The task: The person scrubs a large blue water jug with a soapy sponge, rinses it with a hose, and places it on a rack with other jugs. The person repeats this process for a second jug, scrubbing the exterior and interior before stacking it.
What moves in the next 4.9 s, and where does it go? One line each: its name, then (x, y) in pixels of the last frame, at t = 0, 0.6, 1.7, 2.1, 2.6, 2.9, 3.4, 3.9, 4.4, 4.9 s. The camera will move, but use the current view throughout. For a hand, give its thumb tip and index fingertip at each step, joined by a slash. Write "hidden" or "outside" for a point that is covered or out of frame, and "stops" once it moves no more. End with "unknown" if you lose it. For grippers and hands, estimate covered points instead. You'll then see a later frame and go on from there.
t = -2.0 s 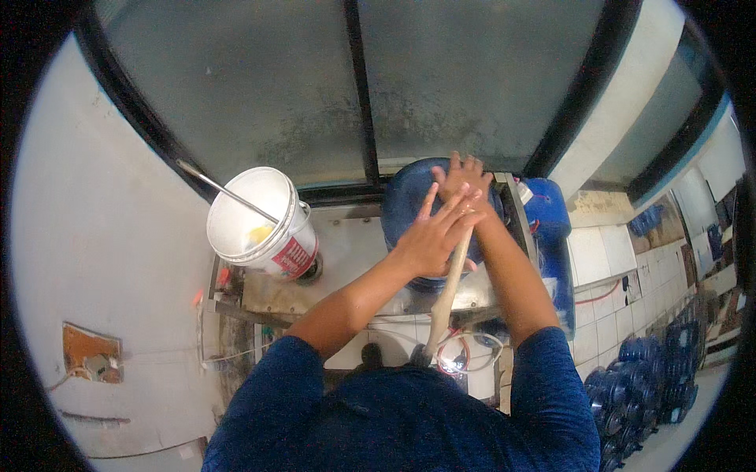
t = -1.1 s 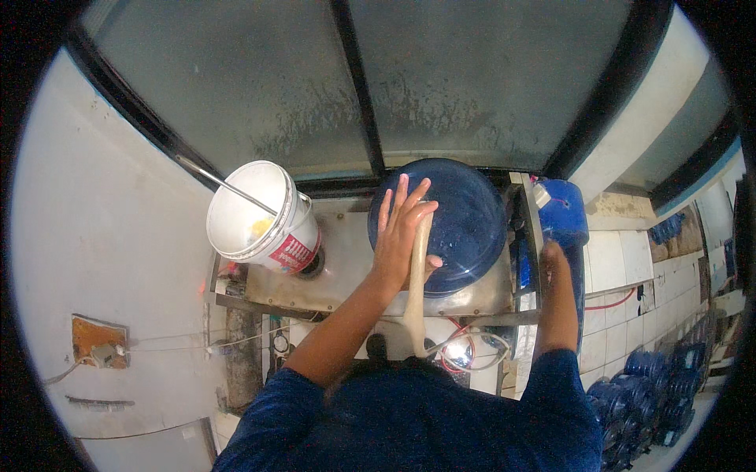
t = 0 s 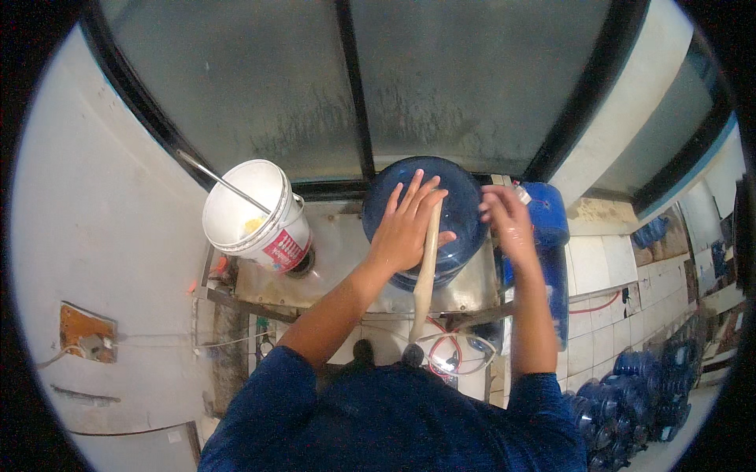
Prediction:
large blue water jug: (425, 221) (411, 229) (411, 224) (404, 215) (407, 208) (405, 201) (405, 205) (416, 212) (415, 212) (397, 196)
beige water hose: (426, 274) (470, 300) (439, 284) (434, 274) (428, 262) (428, 255) (419, 257) (432, 264) (422, 260) (402, 240)
left hand: (453, 235)/(444, 192) (444, 254)/(429, 191) (358, 203)/(367, 190) (368, 201)/(366, 182) (350, 191)/(369, 181) (358, 174)/(370, 170) (371, 175)/(370, 167) (373, 163)/(385, 164) (374, 189)/(387, 191) (364, 168)/(382, 174)
right hand: (486, 200)/(485, 195) (452, 239)/(455, 215) (388, 224)/(375, 199) (388, 211)/(386, 187) (384, 208)/(377, 188) (382, 199)/(377, 181) (375, 202)/(373, 181) (381, 206)/(376, 184) (378, 208)/(374, 185) (371, 196)/(366, 173)

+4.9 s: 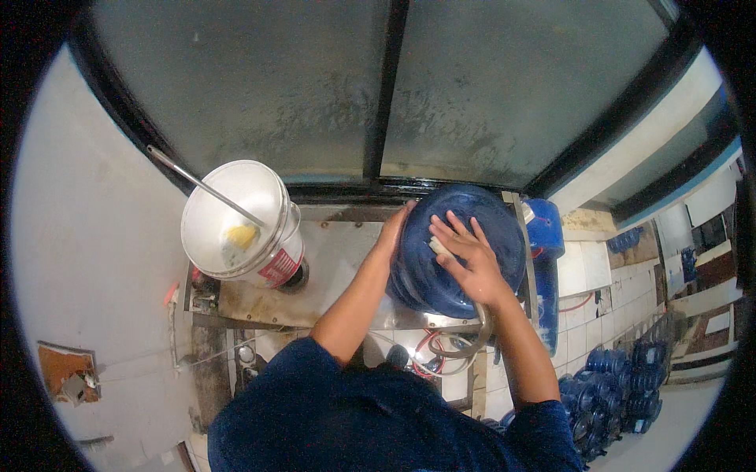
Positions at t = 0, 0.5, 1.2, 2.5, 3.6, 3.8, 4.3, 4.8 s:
beige water hose: (483, 316) (481, 310) (477, 312) (471, 294) (473, 303) stops
left hand: (409, 205)/(424, 210) (400, 203)/(418, 200) (397, 246)/(402, 235) (391, 235)/(403, 231) (395, 252)/(394, 239) (392, 225)/(407, 222) (394, 198)/(414, 187) (405, 186)/(422, 186)
right hand: (441, 259)/(433, 227) (440, 252)/(432, 221) (436, 253)/(429, 223) (424, 232)/(417, 205) (424, 241)/(415, 215) (429, 244)/(419, 216) (428, 246)/(419, 222) (418, 231)/(424, 195)

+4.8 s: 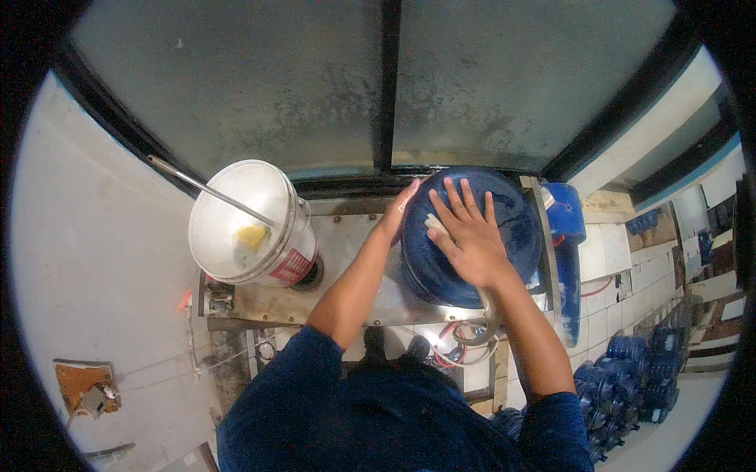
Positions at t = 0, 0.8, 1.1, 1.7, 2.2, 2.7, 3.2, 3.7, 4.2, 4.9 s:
beige water hose: (489, 307) (481, 292) (489, 284) (477, 294) (475, 289) (473, 285) (476, 288) stops
left hand: (416, 182)/(434, 180) (407, 211)/(420, 207) (429, 188)/(440, 185) (415, 211)/(425, 207) (407, 226)/(419, 224) (415, 213)/(428, 214) (411, 224)/(426, 224) (408, 208)/(426, 208) (410, 167)/(436, 160) (417, 193)/(436, 201)
right hand: (432, 232)/(437, 192) (434, 221)/(436, 187) (444, 214)/(446, 179) (435, 220)/(436, 186) unknown

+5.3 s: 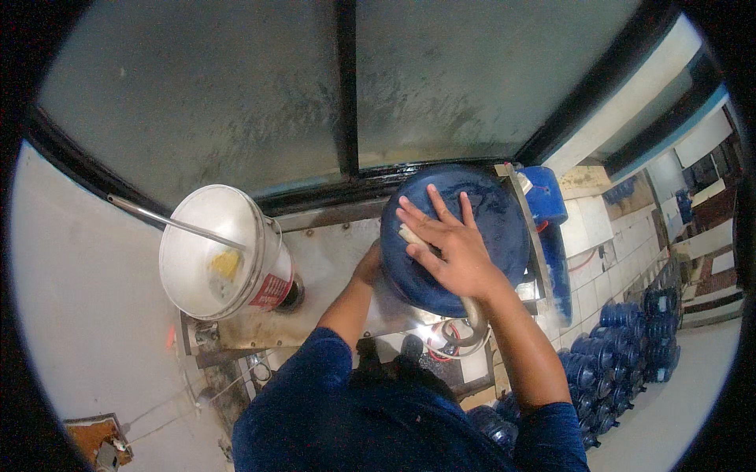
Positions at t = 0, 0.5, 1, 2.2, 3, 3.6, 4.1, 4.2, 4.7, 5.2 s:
large blue water jug: (455, 240) (455, 241) (459, 249) (458, 239) (462, 243) (464, 245) (464, 242) (463, 244) (468, 229) (472, 234)
beige water hose: (474, 312) (483, 317) (482, 323) (482, 305) (492, 317) (490, 315) (488, 310) (485, 311) (489, 294) (497, 302)
left hand: (388, 224)/(407, 223) (386, 241)/(402, 234) (374, 226)/(393, 207) (389, 248)/(404, 243) (392, 214)/(415, 211) (411, 174)/(434, 165) unknown
right hand: (414, 247)/(403, 210) (412, 254)/(398, 219) (414, 258)/(400, 221) (421, 249)/(408, 215) (425, 248)/(410, 213) (424, 251)/(409, 215) (424, 247)/(409, 213) (423, 246)/(408, 213) (428, 238)/(413, 204) (430, 253)/(413, 216)

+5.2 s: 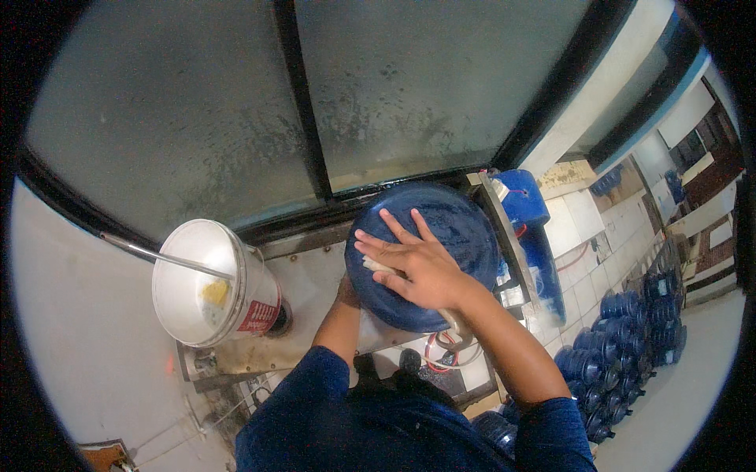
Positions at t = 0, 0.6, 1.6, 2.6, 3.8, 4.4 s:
large blue water jug: (422, 256) (424, 258) (426, 259) (423, 248) (445, 273) (454, 275)
beige water hose: (451, 321) (454, 322) (453, 321) (447, 319) (541, 364) (499, 296)
right hand: (381, 277)/(362, 244) (382, 279)/(361, 245) (384, 276)/(365, 243) (381, 254)/(367, 221) (539, 309)/(534, 286) (528, 242)/(515, 250)

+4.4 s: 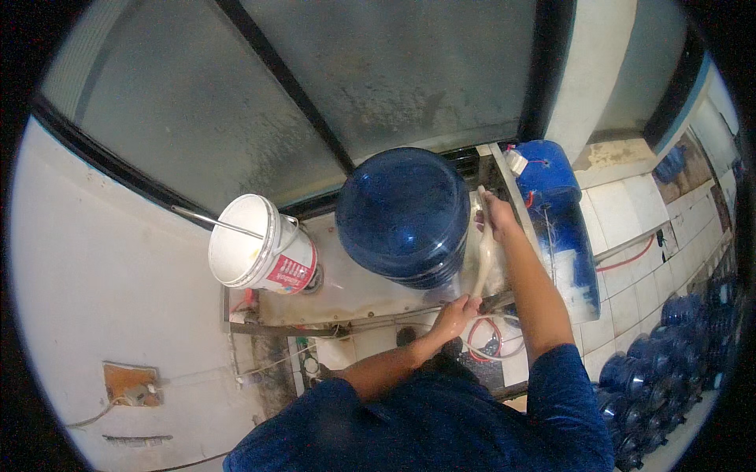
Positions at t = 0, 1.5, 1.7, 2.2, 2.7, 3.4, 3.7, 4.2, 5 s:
large blue water jug: (405, 218) (405, 218) (405, 218) (404, 220) (385, 207) (460, 332) (498, 431) outside (691, 372)
left hand: (477, 298)/(475, 303) (439, 231)/(427, 185) (309, 196)/(301, 198) (433, 229)/(421, 184) (303, 160)/(332, 168) (379, 275)/(414, 252) (507, 404)/(512, 392) (562, 465)/(554, 458) (699, 318)/(691, 331)
right hand: (488, 193)/(479, 203) (470, 213)/(471, 207) (469, 204)/(475, 194) (459, 240)/(449, 242) (442, 243)/(431, 243) (473, 367)/(474, 346) (492, 471)/(497, 458) outside (690, 413)/(689, 414)

